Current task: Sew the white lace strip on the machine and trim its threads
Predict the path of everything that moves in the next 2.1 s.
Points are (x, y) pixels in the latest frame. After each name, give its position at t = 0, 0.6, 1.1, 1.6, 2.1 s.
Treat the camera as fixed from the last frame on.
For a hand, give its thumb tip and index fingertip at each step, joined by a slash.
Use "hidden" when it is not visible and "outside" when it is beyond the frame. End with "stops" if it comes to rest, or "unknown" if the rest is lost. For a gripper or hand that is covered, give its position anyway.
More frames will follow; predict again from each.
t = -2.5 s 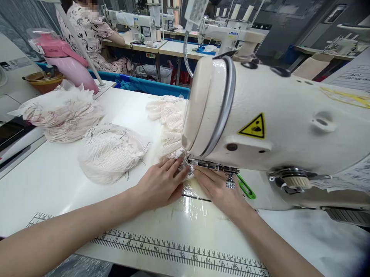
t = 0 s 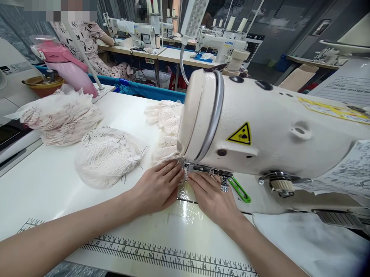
right hand: (202, 184)/(189, 180) (203, 181)/(191, 176) (201, 179)/(191, 175) (200, 182)/(187, 174) (196, 181)/(186, 172)

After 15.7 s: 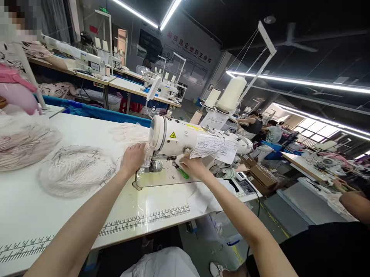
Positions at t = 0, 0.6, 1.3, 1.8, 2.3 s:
right hand: (184, 166)/(185, 162) (195, 182)/(192, 179) (180, 186)/(180, 180) (181, 188)/(178, 183) (180, 189)/(178, 184)

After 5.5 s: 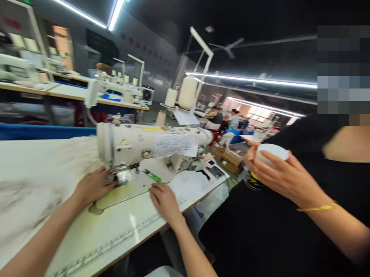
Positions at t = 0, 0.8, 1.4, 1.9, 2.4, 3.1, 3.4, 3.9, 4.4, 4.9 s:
white lace strip: hidden (100, 177) (95, 183) (96, 185) (95, 194) (97, 191) (96, 193) (80, 259) (95, 254) (97, 251)
green thread snips: (153, 176) (153, 176) (147, 176) (126, 195) (110, 194) (109, 194) (115, 191) (117, 213) (126, 225) (128, 225)
small round stack of pale fabric pieces: (24, 209) (24, 209) (24, 209) (24, 209) (24, 209) (24, 209) (24, 209) (24, 209) outside outside
right hand: (150, 195)/(146, 193) (150, 194)/(147, 188) (158, 181)/(151, 176) (131, 197)/(119, 191) (118, 199)/(111, 190) (123, 199)/(109, 191) (122, 194)/(116, 187) (111, 214)/(100, 210) (119, 225)/(106, 232) (114, 230)/(107, 235)

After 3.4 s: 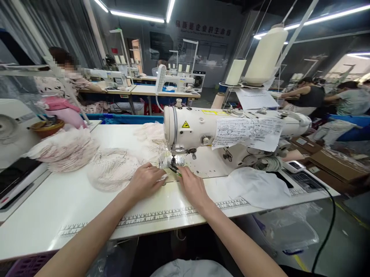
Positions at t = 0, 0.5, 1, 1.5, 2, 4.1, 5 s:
white lace strip: (162, 168) (155, 216) (163, 215) (165, 215) (171, 205) (165, 225) (172, 229)
green thread snips: (175, 170) (178, 189) (187, 203) (189, 204) (200, 209) (194, 224) (185, 216)
small round stack of pale fabric pieces: (114, 168) (114, 168) (119, 177) (111, 172) stops
left hand: (166, 175)/(163, 177) (157, 251)/(161, 230) (135, 169)/(136, 170) (98, 150)/(99, 146) (172, 219)/(172, 213) (163, 223)/(160, 212) (179, 226)/(166, 210)
right hand: (181, 175)/(176, 167) (174, 189)/(166, 183) (181, 201)/(171, 202) (177, 204)/(171, 205) (183, 212)/(182, 215) (178, 244)/(177, 219) (183, 238)/(178, 226)

